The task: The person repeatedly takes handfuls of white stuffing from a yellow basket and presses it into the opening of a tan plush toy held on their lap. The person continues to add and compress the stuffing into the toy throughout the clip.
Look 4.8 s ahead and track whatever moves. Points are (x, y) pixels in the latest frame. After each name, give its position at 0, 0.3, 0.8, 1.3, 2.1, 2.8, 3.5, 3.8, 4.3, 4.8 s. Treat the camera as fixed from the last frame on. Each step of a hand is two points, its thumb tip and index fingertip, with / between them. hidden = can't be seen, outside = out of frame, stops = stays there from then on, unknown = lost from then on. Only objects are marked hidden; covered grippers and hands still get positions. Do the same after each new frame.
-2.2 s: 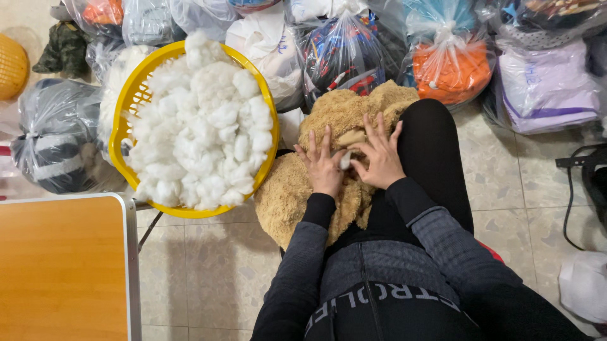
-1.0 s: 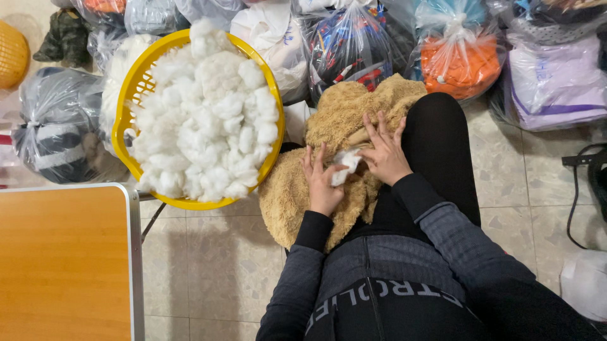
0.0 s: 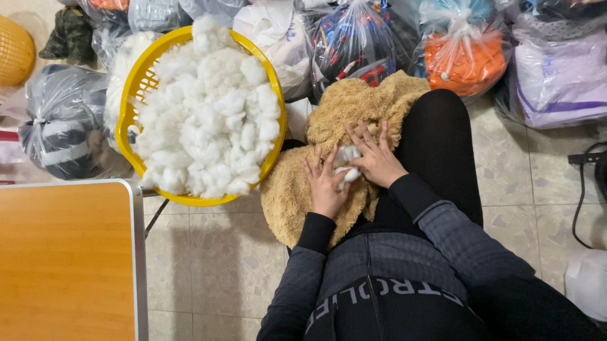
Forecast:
tan plush toy: (341, 156) (340, 157) (338, 159) (328, 160) (304, 162) (325, 157) (338, 150) stops
white stuffing clump: (348, 165) (349, 174) (349, 190) (281, 165) hidden hidden hidden hidden hidden hidden
left hand: (348, 181)/(349, 175) (346, 187)/(347, 178) (348, 191)/(345, 183) (273, 164)/(265, 153) (220, 137)/(209, 124) (279, 145)/(279, 139) (345, 147)/(336, 134) (343, 144)/(333, 134) (348, 151)/(347, 152) (348, 162)/(349, 145)
right hand: (358, 167)/(351, 166) (364, 179)/(357, 180) (358, 207)/(359, 200) (301, 177)/(292, 151) (267, 186)/(253, 168) (345, 155)/(336, 150) (351, 142)/(352, 126) (360, 138)/(357, 137) (363, 148)/(355, 130) (370, 158)/(361, 156)

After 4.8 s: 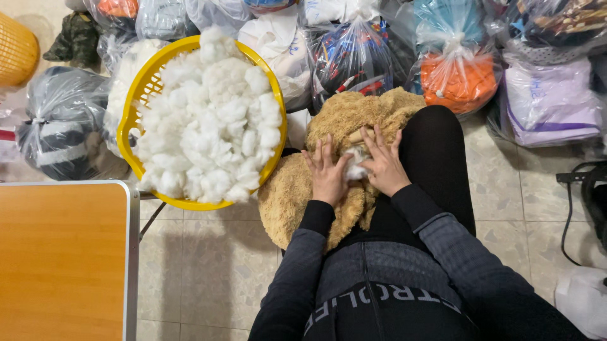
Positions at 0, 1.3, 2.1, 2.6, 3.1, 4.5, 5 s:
white stuffing clump: (356, 165) (342, 180) (351, 175) (349, 188) (344, 195) (346, 188) (342, 195)
left hand: (347, 175)/(350, 159) (339, 183)/(339, 172) (336, 177)/(343, 167) (358, 191)/(346, 178) (360, 193)/(352, 186) (346, 179)/(353, 173) (350, 191)/(351, 182)
right hand: (369, 172)/(361, 170) (365, 186)/(366, 188) (360, 165)/(363, 167) (365, 171)/(362, 169) (354, 142)/(364, 143) (361, 187)/(360, 191) (366, 177)/(354, 162)

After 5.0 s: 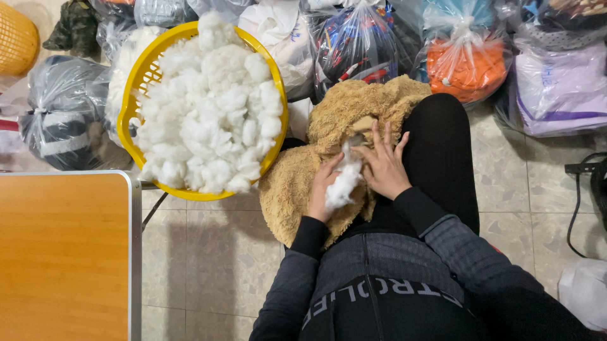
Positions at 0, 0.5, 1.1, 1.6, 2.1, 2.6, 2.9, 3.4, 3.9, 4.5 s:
tan plush toy: (341, 157) (339, 159) (325, 166) (325, 166) (325, 166) (338, 157) (340, 160) stops
white stuffing clump: (342, 185) (301, 183) (164, 150) hidden hidden hidden hidden hidden hidden hidden
left hand: (349, 180)/(351, 171) (316, 182)/(318, 172) (181, 152)/(144, 147) (196, 147)/(172, 134) (193, 147)/(174, 134) (256, 153)/(254, 149) (335, 156)/(334, 149) (337, 151)/(332, 135) (340, 146)/(324, 131) (332, 127)/(324, 121)
right hand: (366, 166)/(354, 151) (342, 188)/(347, 188) (274, 179)/(265, 165) (233, 173)/(218, 148) (232, 164)/(219, 142) (338, 132)/(340, 121) (357, 142)/(359, 136) (350, 123)/(355, 118) (364, 143)/(369, 146) (376, 155)/(374, 156)

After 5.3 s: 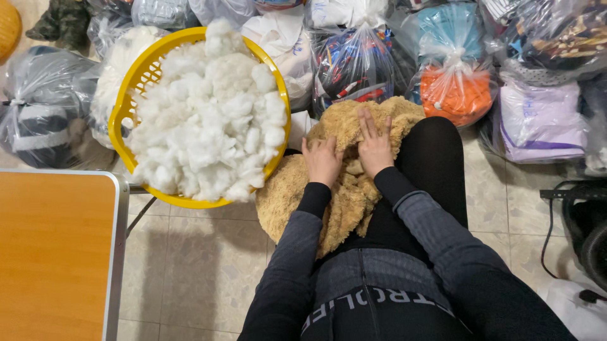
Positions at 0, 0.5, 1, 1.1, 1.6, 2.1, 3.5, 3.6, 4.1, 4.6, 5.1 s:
white stuffing clump: (361, 162) (361, 162) (362, 165) (363, 165) (362, 171) (361, 174) (365, 172) (363, 170) (363, 172) (359, 171) (353, 177)
left hand: (341, 153)/(335, 140) (339, 149)/(332, 129) (354, 157)/(353, 153) (353, 150)/(351, 149) (352, 161)/(353, 163) (353, 181)/(354, 180) (348, 147)/(342, 150) (348, 148)/(345, 148) (350, 175)/(352, 173) (349, 191)/(347, 193) (347, 187)/(341, 190)
right hand: (368, 147)/(369, 144) (377, 177)/(373, 176) (375, 175)/(371, 176) (375, 175)/(371, 174) (374, 184)/(367, 180) (363, 187)/(367, 178) (362, 172)/(365, 154) (360, 171)/(364, 149) (361, 172)/(364, 149) (361, 162)/(360, 139) (364, 174)/(347, 161)

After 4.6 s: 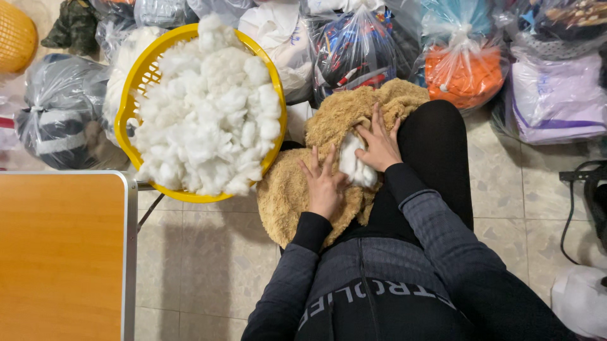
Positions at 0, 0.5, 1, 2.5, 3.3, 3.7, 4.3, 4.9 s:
tan plush toy: (339, 159) (337, 162) (333, 163) (321, 166) (312, 172) (312, 172) (312, 172) (331, 175)
white stuffing clump: (356, 162) (349, 167) (344, 167) (289, 169) hidden hidden hidden hidden
left hand: (346, 182)/(343, 184) (343, 178)/(338, 182) (359, 183)/(328, 151) (283, 182)/(275, 169) (192, 116)/(144, 107) (224, 127)/(211, 118) (206, 116)/(178, 99) (328, 166)/(323, 152)
right hand: (357, 152)/(357, 129) (360, 164)/(342, 152) (355, 165)/(350, 163) (312, 168)/(307, 159) (226, 156)/(213, 128) (242, 153)/(231, 131) (225, 148)/(217, 123) (342, 162)/(340, 139)

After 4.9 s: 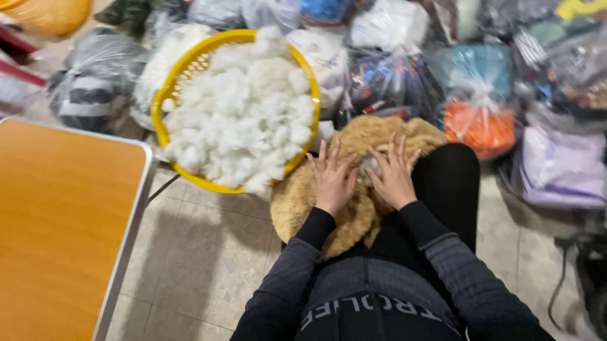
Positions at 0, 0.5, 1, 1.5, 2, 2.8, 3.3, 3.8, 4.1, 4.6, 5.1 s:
tan plush toy: (353, 182) (361, 179) (363, 174) (364, 174) (367, 175) (369, 174) (365, 174) (367, 174) (368, 173) (364, 177) (352, 176)
white stuffing clump: (370, 168) (372, 169) (376, 164) (377, 173) (378, 176) (380, 177) (377, 185) (374, 194) (375, 182) (376, 186) (342, 181)
left hand: (356, 170)/(355, 156) (373, 183)/(371, 172) (373, 166)/(372, 158) (366, 178)/(372, 176) (372, 190)/(373, 185) (372, 180)/(373, 181) (361, 180)/(379, 161) (366, 186)/(369, 183) (364, 172)/(369, 169) (372, 188)/(374, 177) (328, 184)/(325, 173)
right hand: (368, 171)/(371, 149) (378, 179)/(382, 160) (390, 168)/(392, 169) (392, 179)/(394, 182) (390, 187)/(396, 188) (392, 177)/(393, 159) (401, 184)/(394, 185) (396, 194)/(390, 192) (393, 186)/(398, 184) (394, 186)/(386, 175) (352, 185)/(350, 167)

